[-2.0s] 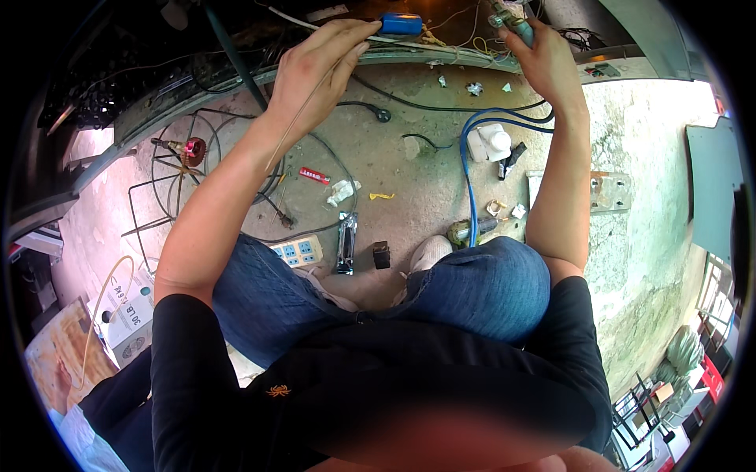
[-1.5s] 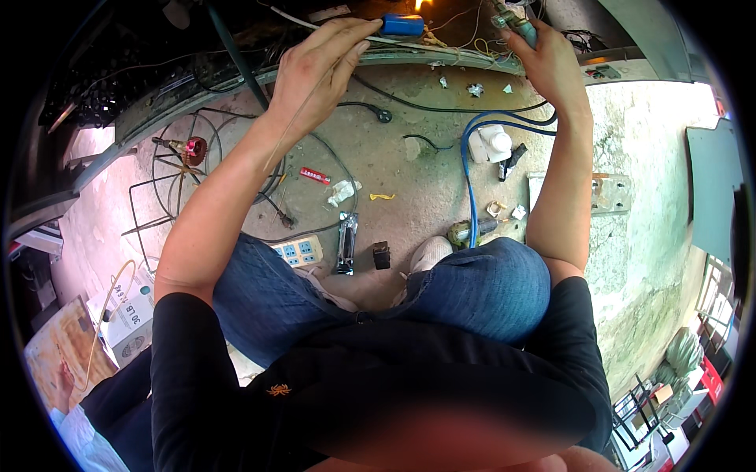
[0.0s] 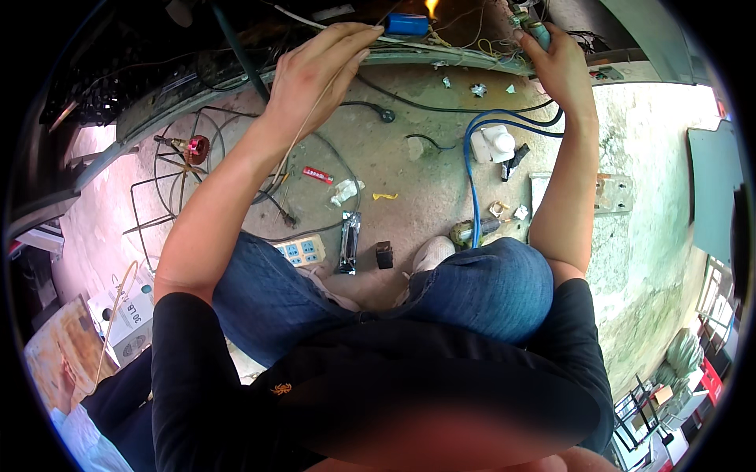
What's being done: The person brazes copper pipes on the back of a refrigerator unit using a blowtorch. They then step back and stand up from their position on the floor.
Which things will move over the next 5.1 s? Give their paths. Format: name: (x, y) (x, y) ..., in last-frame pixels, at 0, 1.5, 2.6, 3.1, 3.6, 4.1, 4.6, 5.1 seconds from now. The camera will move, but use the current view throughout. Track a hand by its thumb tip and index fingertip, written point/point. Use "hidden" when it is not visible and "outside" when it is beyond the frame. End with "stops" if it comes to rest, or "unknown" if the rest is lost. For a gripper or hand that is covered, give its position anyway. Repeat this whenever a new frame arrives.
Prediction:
gas brazing torch with blue hoses: (530, 25) (524, 25) (518, 20) (522, 20) (549, 136) (461, 78) stops
thin brazing rod: (324, 90) (319, 79) (327, 52) (312, 54) (312, 69) (317, 74) (328, 63) (359, 61)
left hand: (360, 52)/(378, 32) (354, 47)/(370, 27) (360, 29)/(372, 13) (353, 30)/(366, 12) (343, 53)/(361, 36) (342, 61)/(360, 44) (360, 43)/(374, 27) (363, 58)/(381, 45)
right hand: (517, 32)/(531, 32) (512, 31)/(524, 29) (506, 29)/(518, 26) (510, 28)/(523, 26) (541, 130)/(525, 133) (465, 65)/(451, 71) stops

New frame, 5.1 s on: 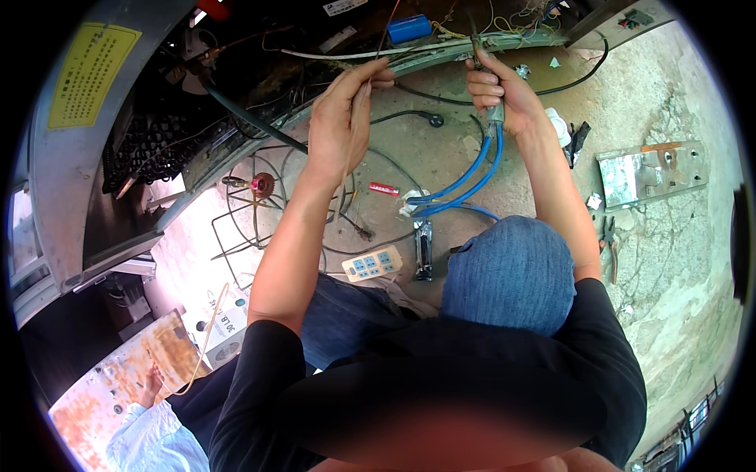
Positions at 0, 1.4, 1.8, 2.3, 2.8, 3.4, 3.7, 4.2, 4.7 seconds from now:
gas brazing torch with blue hoses: (483, 65) (484, 67) (483, 67) (487, 67) (484, 66) (490, 74) (510, 83) (575, 67) (525, 1)
thin brazing rod: (366, 87) hidden hidden (384, 87) (364, 67) (352, 94) (348, 109) (313, 92) (271, 63)
right hand: (482, 51)/(472, 64) (483, 52)/(472, 65) (481, 52)/(471, 66) (486, 55)/(475, 67) (483, 52)/(473, 65) (489, 59)/(479, 70) (511, 73)/(501, 84) (557, 72)/(557, 84) (516, 9)/(533, 9)

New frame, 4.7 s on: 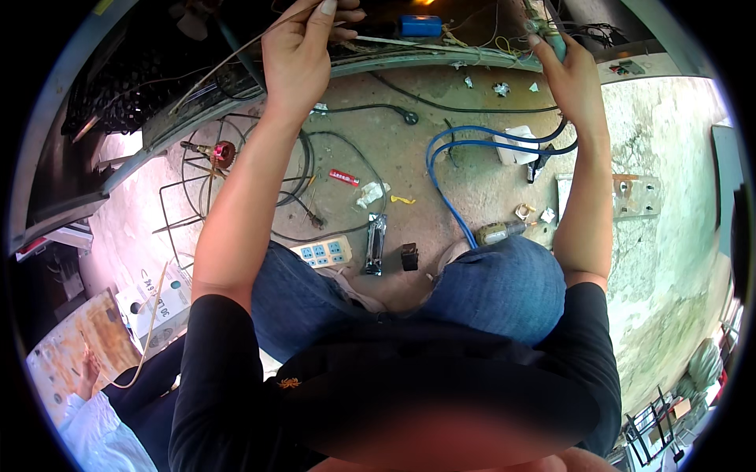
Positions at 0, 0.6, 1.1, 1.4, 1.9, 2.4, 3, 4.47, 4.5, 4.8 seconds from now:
gas brazing torch with blue hoses: (545, 32) (534, 17) (536, 22) (537, 24) (534, 24) (532, 33) (527, 38) (488, 80) stops
thin brazing rod: (295, 14) (318, 6) (323, 5) (325, 5) (326, 4) (319, 4) (326, 3) (359, 71) (357, 71) (355, 63)
left hand: outside outside outside outside outside outside outside (384, 60)/(393, 50) (383, 60)/(392, 49) (380, 51)/(390, 40)
right hand: (537, 36)/(547, 40) (531, 23)/(544, 26) (530, 26)/(539, 20) (531, 32)/(540, 24) (528, 32)/(536, 20) (520, 37)/(537, 35) (519, 41)/(535, 42) (492, 64)/(475, 70) stops

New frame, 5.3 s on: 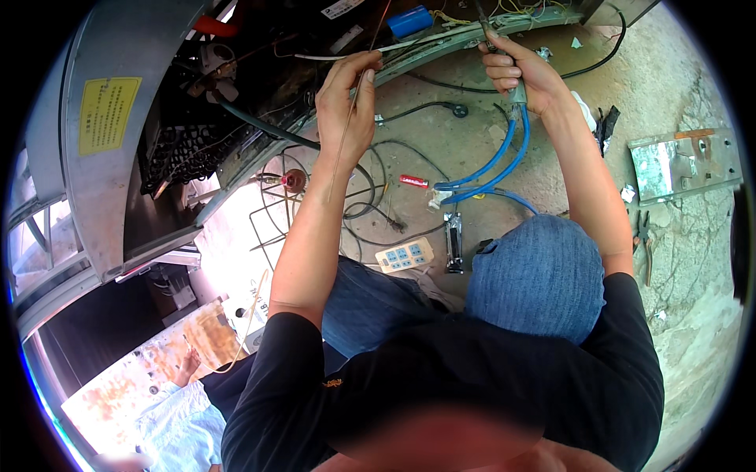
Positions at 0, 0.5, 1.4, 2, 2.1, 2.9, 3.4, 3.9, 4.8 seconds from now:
gas brazing torch with blue hoses: (500, 53) (525, 79) (499, 51) stops
thin brazing rod: (356, 90) (356, 102) (367, 90) (368, 89) (368, 89) (370, 72) (370, 68) (374, 67) (382, 65)
left hand: (369, 71)/(378, 56) (369, 78)/(382, 62) (371, 84)/(382, 77) (369, 85)/(381, 77) (369, 87)/(381, 77) (371, 65)/(373, 52) (369, 61)/(375, 48) unknown
right hand: (492, 32)/(483, 47) (524, 64)/(512, 74) (496, 34)/(485, 48) (492, 32)/(483, 46) (492, 33)/(483, 47) (491, 34)/(481, 48) (490, 34)/(481, 48) (489, 32)/(481, 48) (495, 36)/(487, 51)

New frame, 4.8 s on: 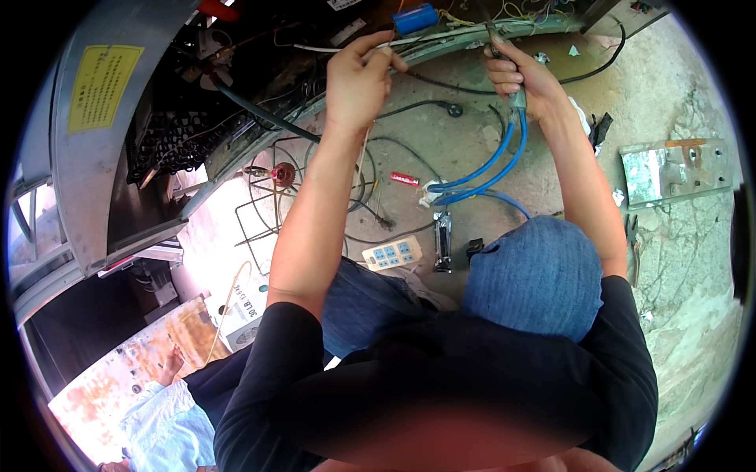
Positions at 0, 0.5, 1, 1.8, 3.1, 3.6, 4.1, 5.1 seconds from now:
gas brazing torch with blue hoses: (500, 54) (495, 54) (493, 53) (494, 52) outside outside outside outside
thin brazing rod: (385, 59) (369, 64) (370, 62) (369, 60) (267, 55) (289, 38) (302, 32) (304, 29)
left hand: (392, 52)/(397, 39) (369, 59)/(376, 45) (371, 54)/(378, 40) (371, 53)/(376, 39) (287, 41)/(306, 23) (303, 20)/(317, 6) (318, 15)/(333, 3) (319, 12)/(337, 1)
right hand: (498, 39)/(489, 53) (491, 38)/(484, 53) (489, 36)/(480, 51) (490, 35)/(481, 50) outside outside outside outside

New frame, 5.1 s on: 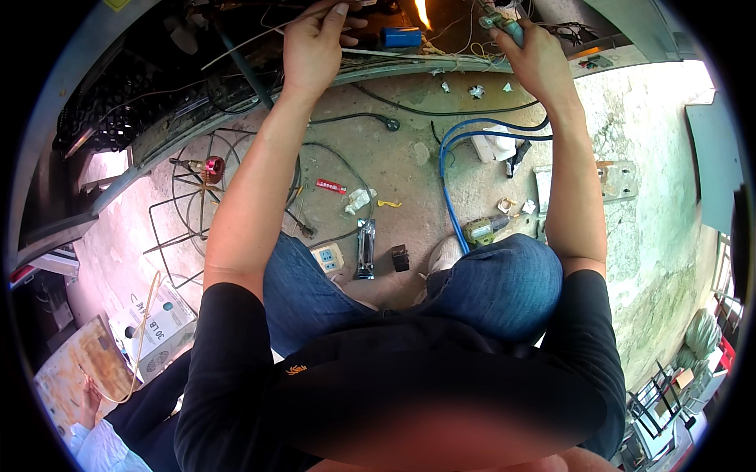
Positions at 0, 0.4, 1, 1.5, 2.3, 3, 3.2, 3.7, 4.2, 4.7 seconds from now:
gas brazing torch with blue hoses: (503, 24) (520, 27) (503, 33) (503, 34) (570, 123) (462, 96) (458, 89) (460, 93) (452, 83) (470, 99)
thin brazing rod: (314, 13) (302, 11) (315, 13) (315, 13) (305, 20) (327, 60) (331, 55) (340, 65) (329, 60) (320, 58)
left hand: (340, 3)/outside (328, 0)/outside (340, 5)/(354, 1) (341, 4)/outside (328, 8)/(341, 2) (353, 48)/(359, 33) (359, 43)/(362, 28) (358, 57)/(363, 38) (349, 55)/(353, 35) (339, 51)/(341, 32)
right hand: (494, 30)/(513, 31) (508, 33)/(524, 37) (493, 40)/(510, 41) (492, 40)/(509, 40) (554, 121)/(547, 122) (466, 80)/(449, 85) (462, 72)/(445, 77) (462, 76)/(445, 82) (455, 67)/(437, 74) (471, 86)/(454, 93)

